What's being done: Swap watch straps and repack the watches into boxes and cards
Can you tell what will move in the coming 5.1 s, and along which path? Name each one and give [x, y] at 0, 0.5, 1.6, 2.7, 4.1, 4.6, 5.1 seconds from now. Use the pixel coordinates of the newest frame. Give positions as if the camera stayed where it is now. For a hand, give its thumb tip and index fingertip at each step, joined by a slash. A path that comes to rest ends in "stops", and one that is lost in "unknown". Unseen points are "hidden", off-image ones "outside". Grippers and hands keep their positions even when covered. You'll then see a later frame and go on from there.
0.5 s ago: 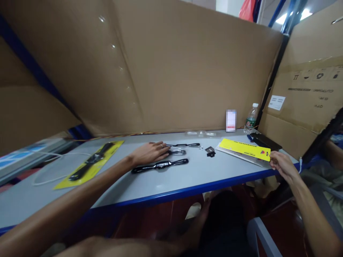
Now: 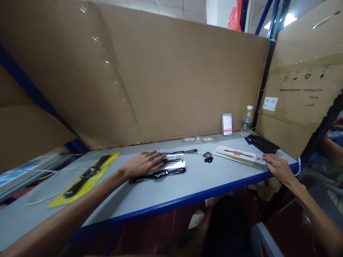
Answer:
black watch on yellow card: [88, 176] [88, 176] [88, 176] [88, 176] [88, 176] [94, 172] [84, 169]
black watch with looped strap: [159, 174] [159, 174] [159, 174] [159, 174] [152, 160] [147, 156] [147, 156]
black watch with looped strap: [165, 161] [165, 161] [165, 161] [161, 160] [153, 155] [144, 152] [144, 152]
slim black watch: [178, 153] [178, 153] [178, 153] [178, 153] [179, 148] [183, 147] [183, 147]
left hand: [161, 162]/[164, 158] [163, 160]/[165, 153] [202, 137]/[202, 136] [161, 159]/[164, 153] [156, 162]/[161, 155] [115, 161]/[94, 163] [108, 160]/[93, 156]
right hand: [267, 161]/[261, 160] [244, 163]/[244, 153] [247, 161]/[247, 155] [250, 155]/[249, 150] [194, 147]/[194, 149] [202, 146]/[202, 150] [220, 161]/[217, 163]

